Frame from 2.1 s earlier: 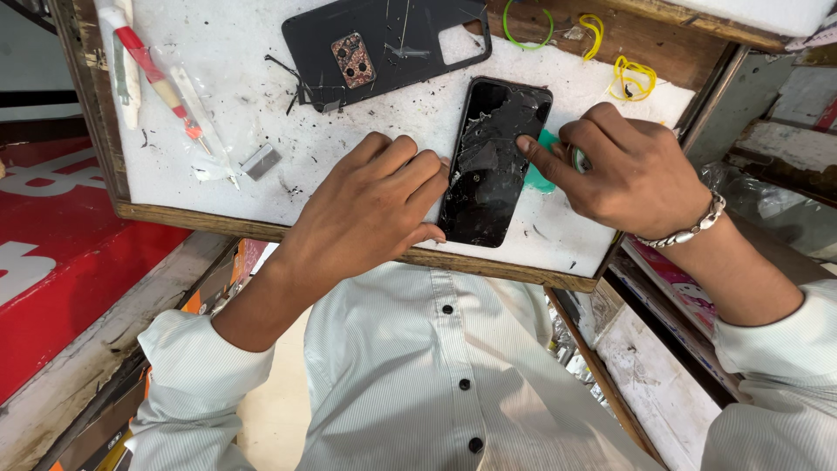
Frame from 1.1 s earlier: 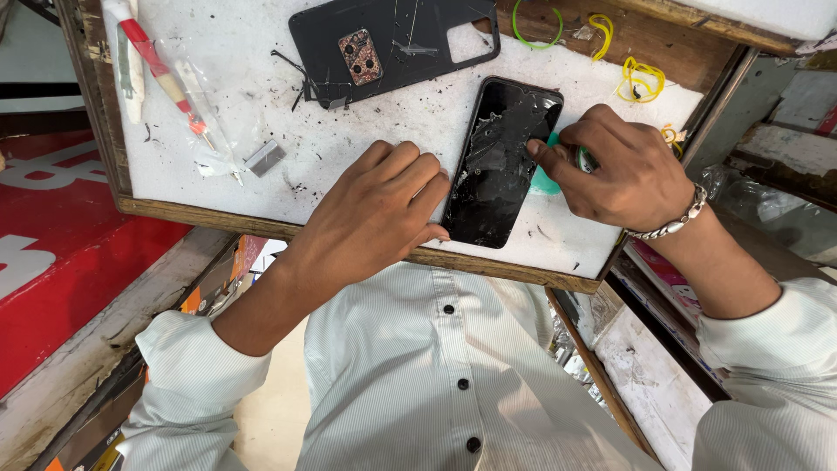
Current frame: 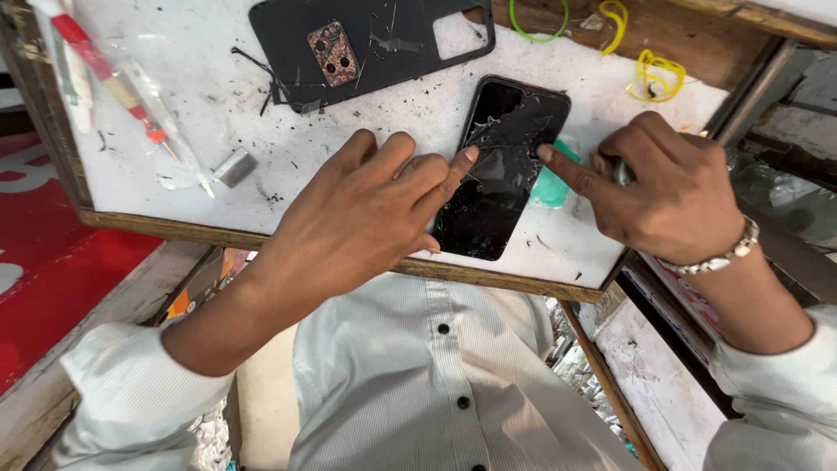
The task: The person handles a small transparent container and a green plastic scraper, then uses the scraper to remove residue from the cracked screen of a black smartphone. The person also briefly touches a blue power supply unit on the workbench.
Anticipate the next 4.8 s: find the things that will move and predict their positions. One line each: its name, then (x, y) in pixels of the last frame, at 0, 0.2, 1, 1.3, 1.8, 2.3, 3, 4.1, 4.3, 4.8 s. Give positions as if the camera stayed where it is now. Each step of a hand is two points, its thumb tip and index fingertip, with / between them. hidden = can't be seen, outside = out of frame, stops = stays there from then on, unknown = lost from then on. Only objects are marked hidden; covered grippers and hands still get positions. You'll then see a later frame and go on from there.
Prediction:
black smartphone with cracked screen: (501, 167) (505, 163) (514, 157) (512, 149) (502, 168) (502, 168) (501, 168) (492, 170) stops
small round transparent container: (624, 173) (625, 176) (619, 182) (610, 217) (595, 266) (561, 277) (547, 276) (543, 281) stops
left hand: (432, 249)/(467, 149) (424, 213)/(466, 143) (438, 188)/(457, 148) (457, 220)/(486, 150) (447, 170)/(464, 152) (441, 158)/(467, 148) (454, 179)/(456, 179) (437, 188)/(437, 190) (440, 185)/(444, 186) (432, 193)/(424, 198)
right hand: (609, 176)/(548, 152) (610, 165)/(548, 151) (601, 175)/(549, 159) (609, 173)/(587, 162) (566, 258)/(551, 222) (537, 270)/(524, 229) (466, 274)/(513, 225) (461, 275)/(509, 237) stops

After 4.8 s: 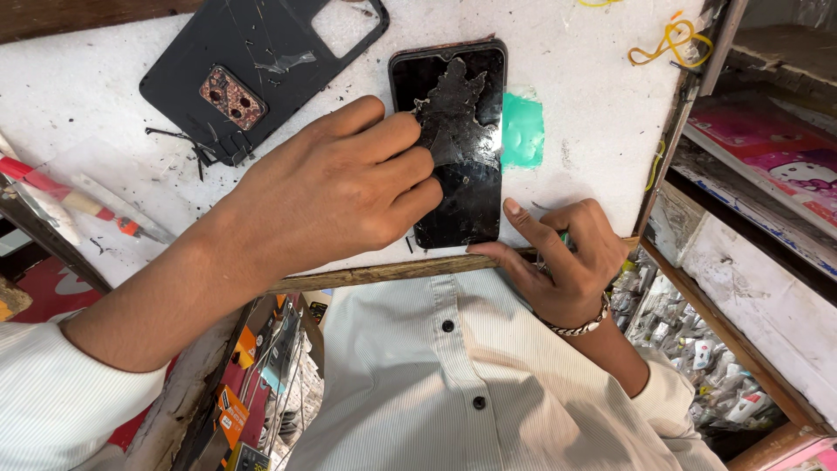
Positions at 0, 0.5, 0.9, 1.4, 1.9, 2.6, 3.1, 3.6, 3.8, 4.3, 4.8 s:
left hand: (398, 189)/(388, 199) (399, 188)/(396, 194) (395, 194)/(388, 205) (402, 186)/(410, 188) (392, 200)/(383, 209) (398, 170)/(418, 148) (410, 170)/(379, 191) (407, 176)/(422, 162) (411, 176)/(403, 175) (404, 175)/(374, 197) (412, 182)/(409, 179)
right hand: (472, 253)/(511, 205) (472, 258)/(508, 221) (471, 254)/(511, 213) (471, 254)/(511, 234) (472, 254)/(510, 216) (472, 254)/(510, 218) (474, 253)/(510, 209) (471, 254)/(510, 231) (471, 252)/(511, 227) (471, 254)/(511, 226) (472, 252)/(518, 247)

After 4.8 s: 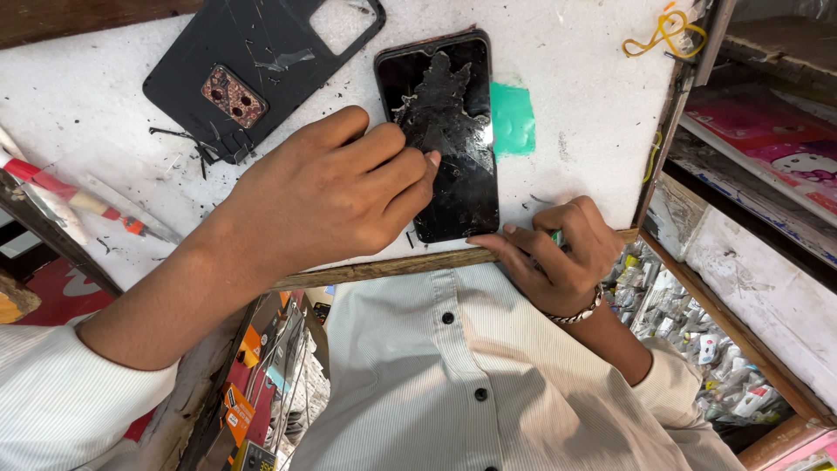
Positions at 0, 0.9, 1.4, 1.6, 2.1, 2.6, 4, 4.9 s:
black smartphone with cracked screen: (445, 135) (444, 136) (442, 135) (440, 136) (441, 136) (430, 135) (441, 144) (445, 165)
left hand: (412, 173)/(409, 170) (410, 173)/(410, 168) (392, 181)/(370, 200) (385, 180)/(366, 199) (399, 177)/(397, 176) (385, 185)/(369, 197) (431, 241)/(439, 90) (425, 221)/(409, 108)
right hand: (473, 245)/(518, 238) (472, 241)/(519, 244) (470, 241)/(518, 226) (468, 241)/(518, 222) (473, 243)/(515, 241) (470, 236)/(516, 234) (477, 246)/(520, 258) (518, 298)/(551, 293)

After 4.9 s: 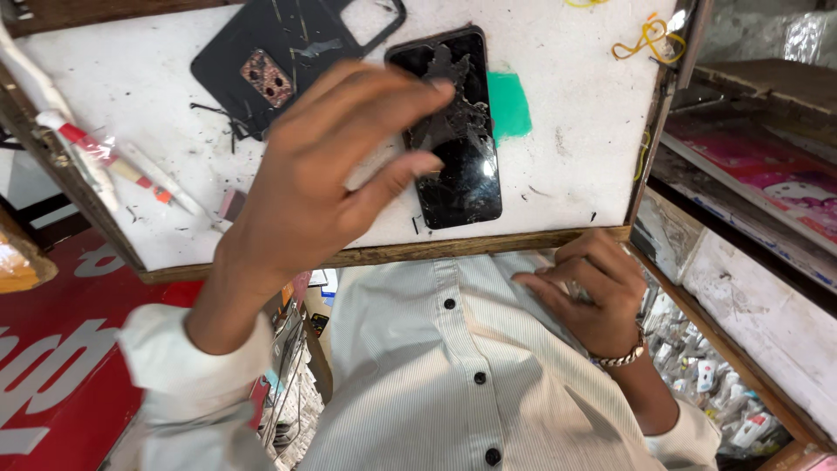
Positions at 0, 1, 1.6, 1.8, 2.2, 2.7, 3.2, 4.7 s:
green plastic scraper: (507, 105) (530, 113) (406, 103) (397, 99) (396, 96) (410, 88) (409, 84) (388, 94)
left hand: (429, 181)/(420, 74) (520, 84)/(542, 53) (411, 94)/(406, 81) (411, 86)/(399, 78) (412, 80)/(400, 77) (416, 80)/(404, 75) (416, 80)/(404, 75) (387, 234)/(436, 227)
right hand: (514, 282)/(545, 277) (469, 235)/(511, 234) (465, 226)/(499, 227) (462, 225)/(497, 223) (462, 223)/(495, 223) (459, 220)/(497, 223) (458, 220)/(497, 221) (463, 273)/(477, 243)

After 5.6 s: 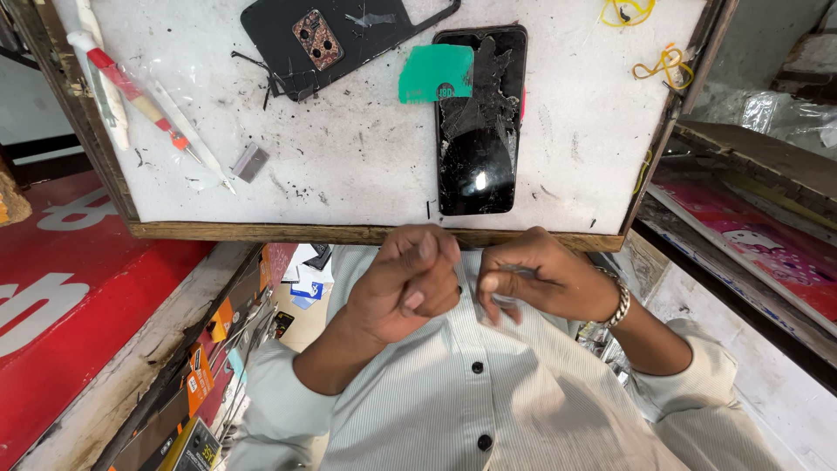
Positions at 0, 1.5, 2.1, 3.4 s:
small round transparent container: hidden hidden (556, 102) outside
left hand: (421, 247)/(447, 266) (448, 230)/(472, 198) (431, 145)/(444, 122) (382, 83)/(377, 65)
right hand: (480, 284)/(487, 302) (492, 240)/(495, 213) (526, 96)/(515, 92) (553, 22)/(471, 16)

